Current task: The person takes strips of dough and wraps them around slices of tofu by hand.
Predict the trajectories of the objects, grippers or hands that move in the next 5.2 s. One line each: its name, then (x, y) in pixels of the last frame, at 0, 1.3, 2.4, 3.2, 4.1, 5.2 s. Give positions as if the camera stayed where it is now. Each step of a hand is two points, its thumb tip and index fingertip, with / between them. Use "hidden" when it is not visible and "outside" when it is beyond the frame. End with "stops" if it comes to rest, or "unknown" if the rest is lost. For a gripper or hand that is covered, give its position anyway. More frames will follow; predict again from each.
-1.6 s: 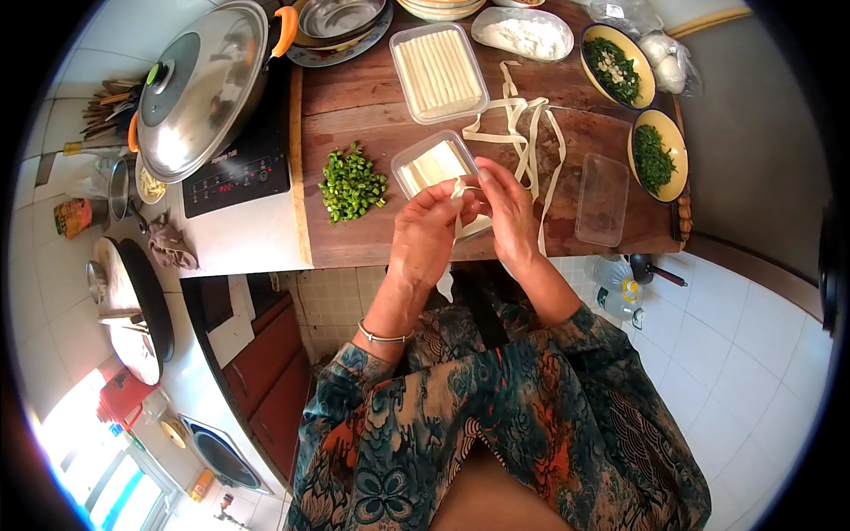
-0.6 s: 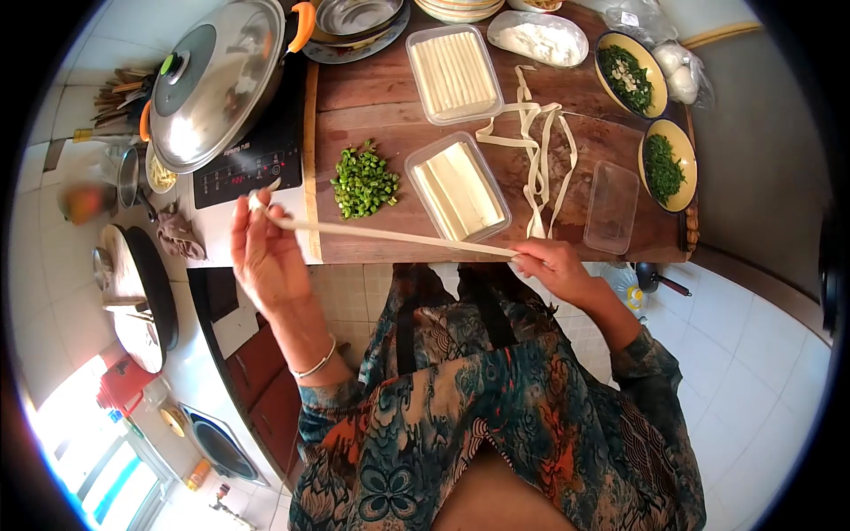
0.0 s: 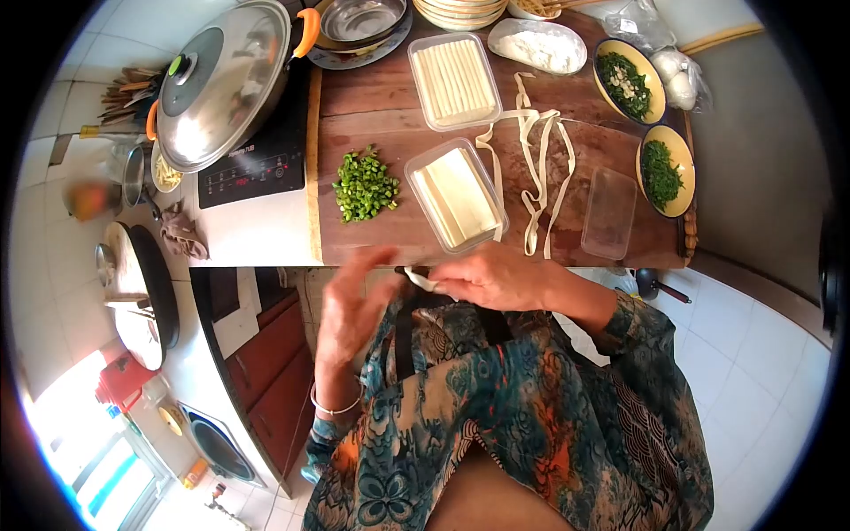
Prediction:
long flat dough strip: (497, 226) (459, 249) (446, 245) (438, 251) (443, 241) (481, 233)
left hand: (394, 279)/(389, 252) (340, 280)/(338, 276) (336, 298)/(347, 276) (297, 306)/(299, 302) (237, 306)/(239, 308) (250, 321)/(253, 324)
right hand: (445, 293)/(439, 286) (576, 232)/(571, 228) (503, 262)/(504, 261) (576, 210)/(570, 205) (639, 192)/(637, 191) (665, 183)/(658, 176)

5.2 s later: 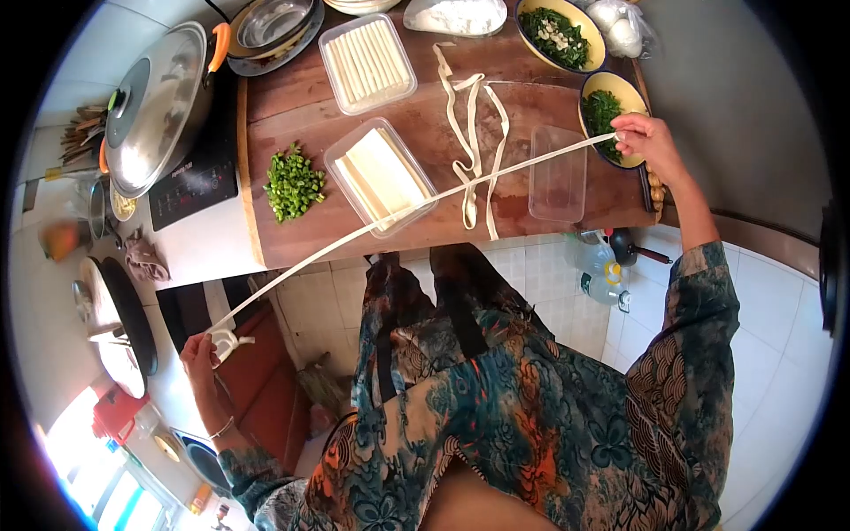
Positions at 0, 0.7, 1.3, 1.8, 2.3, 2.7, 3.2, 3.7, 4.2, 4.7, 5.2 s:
long flat dough strip: (405, 212) (305, 301) (215, 360) (174, 372) (200, 350) (195, 320) (141, 366) (178, 321) (190, 324) (267, 301) (259, 278)
left hand: (205, 335)/(210, 337) (196, 379)/(197, 359) (135, 468)/(117, 453) unknown
right hand: (620, 132)/(612, 125) (296, 319)/(278, 312) (306, 389)/(306, 387) (367, 357)/(368, 354) (394, 348)/(390, 345) (347, 372)/(344, 368) (140, 355)/(142, 353) (191, 164)/(181, 156) (229, 100)/(224, 94) (281, 100)/(276, 98) (447, 77)/(444, 67)

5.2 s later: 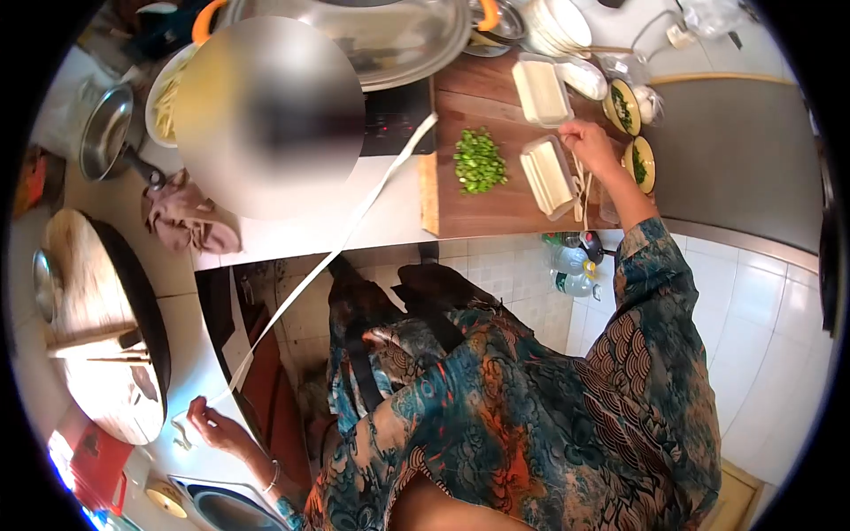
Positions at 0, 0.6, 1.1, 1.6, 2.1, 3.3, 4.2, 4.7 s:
long flat dough strip: (332, 255) (304, 257) stops
flat dough strip, thick at first: (551, 177) (551, 177) (551, 177) (551, 177) (555, 178) (639, 208) (606, 193) (592, 185)
left hand: (205, 408)/(202, 399) (395, 287)/(400, 275) (494, 210)/(487, 173) (497, 208)/(492, 175) (496, 207)/(492, 173) (546, 196)/(546, 162) (562, 211)/(560, 213) (473, 265)/(471, 261)
right hand: (566, 137)/(562, 129) (531, 155)/(526, 147) (517, 155)/(520, 146) (520, 158)/(520, 149) (529, 165)/(531, 161) (612, 198)/(606, 190) (581, 172)/(563, 172) (619, 131)/(598, 125)

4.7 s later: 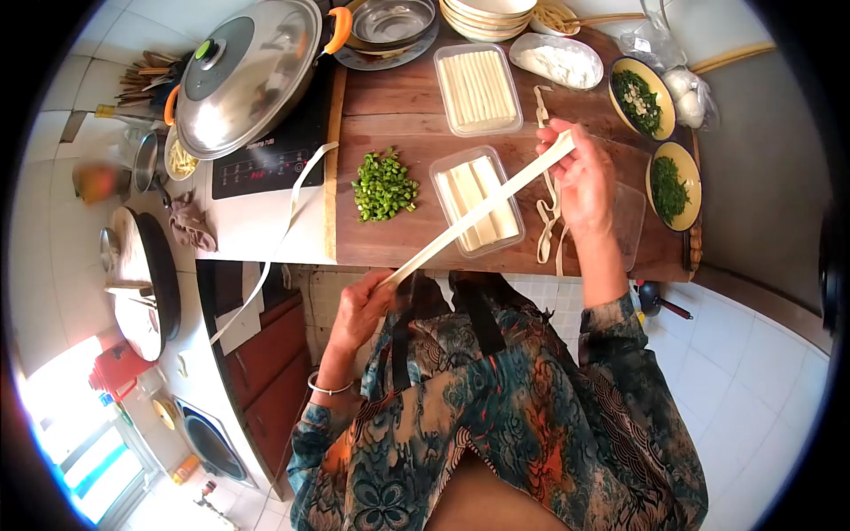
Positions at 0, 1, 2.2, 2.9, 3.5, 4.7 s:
flat dough strip, thick at first: (481, 210) (461, 193) (459, 200) (448, 224) (419, 212) (446, 209)
left hand: (392, 286)/(398, 280) (447, 232)/(441, 190) (440, 197)/(452, 204) (437, 220)/(447, 222) (416, 225)/(425, 223) (396, 257)/(402, 256)
right hand: (580, 130)/(554, 125) (517, 144)/(488, 136) (508, 169)/(476, 178) (435, 203)/(429, 193) (417, 208)/(406, 208) (513, 129)/(494, 127)

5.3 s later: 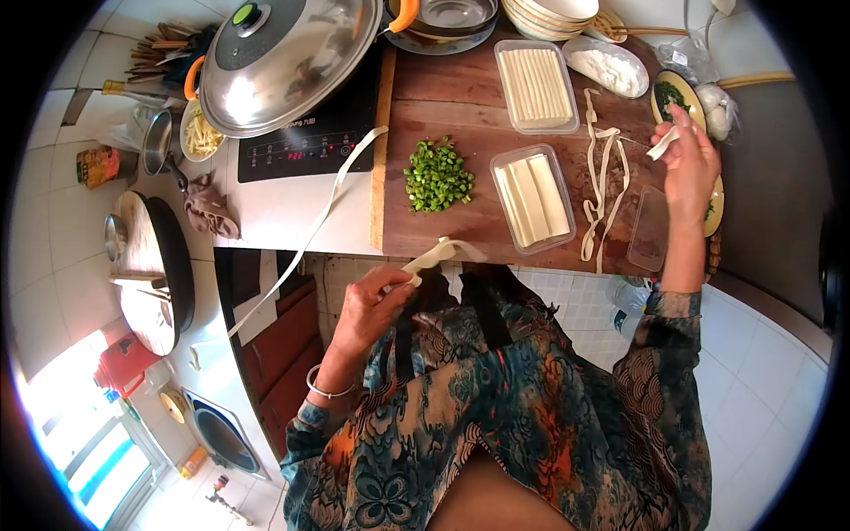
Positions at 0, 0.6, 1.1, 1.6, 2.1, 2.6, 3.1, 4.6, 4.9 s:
flat dough strip, thick at first: (445, 250) (451, 236) (477, 242) (462, 251) (458, 255) (463, 256) (465, 240) (450, 231) (465, 226)
left hand: (405, 289)/(408, 281) (444, 267)/(447, 260) (461, 272)/(461, 246) (455, 246)/(461, 244) (434, 248)/(438, 235) (445, 245)/(450, 238) (462, 256)/(467, 244) (421, 219)/(451, 203) (455, 235)/(464, 217)
right hand: (683, 118)/(669, 107) (525, 230)/(510, 216) (467, 257)/(458, 260) (460, 285)/(461, 277) (480, 262)/(470, 222) (476, 259)/(479, 201) (475, 236)/(483, 185) (484, 236)/(470, 220) (464, 241)/(454, 232)

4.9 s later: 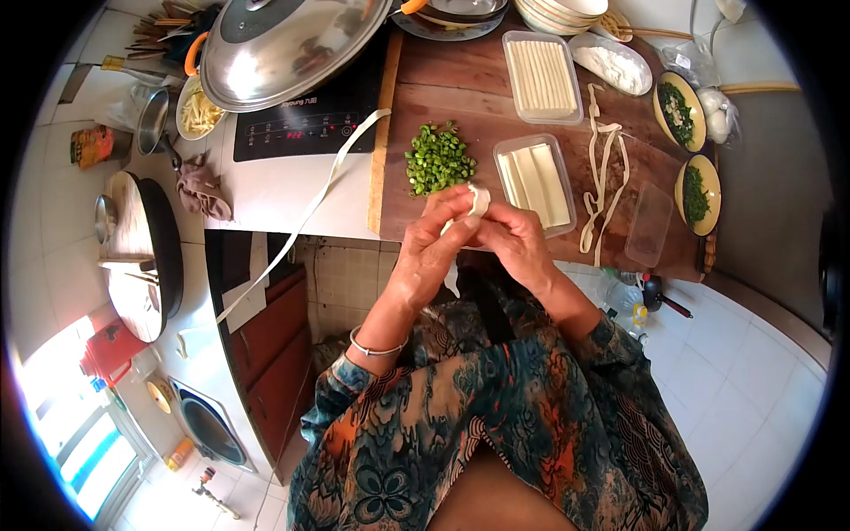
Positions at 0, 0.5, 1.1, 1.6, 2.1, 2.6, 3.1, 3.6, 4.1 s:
flat dough strip, thick at first: (475, 206) (513, 197) (509, 216) (519, 236) (525, 221) (511, 191) (521, 216) (484, 178) (500, 192)
left hand: (467, 213)/(474, 197) (456, 240)/(458, 242) (486, 253)/(488, 249) (480, 266)/(483, 262) (412, 287)/(414, 287) (454, 269)/(463, 273) (445, 289)/(448, 291) (452, 272)/(459, 272) (455, 279)/(457, 279)
right hand: (474, 221)/(463, 213) (582, 151)/(566, 137) (599, 158)/(587, 169) (549, 200)/(534, 197) (634, 154)/(627, 141) (534, 211)/(518, 224) (574, 157)/(554, 155) (512, 223)/(495, 238) (496, 199)/(481, 202)

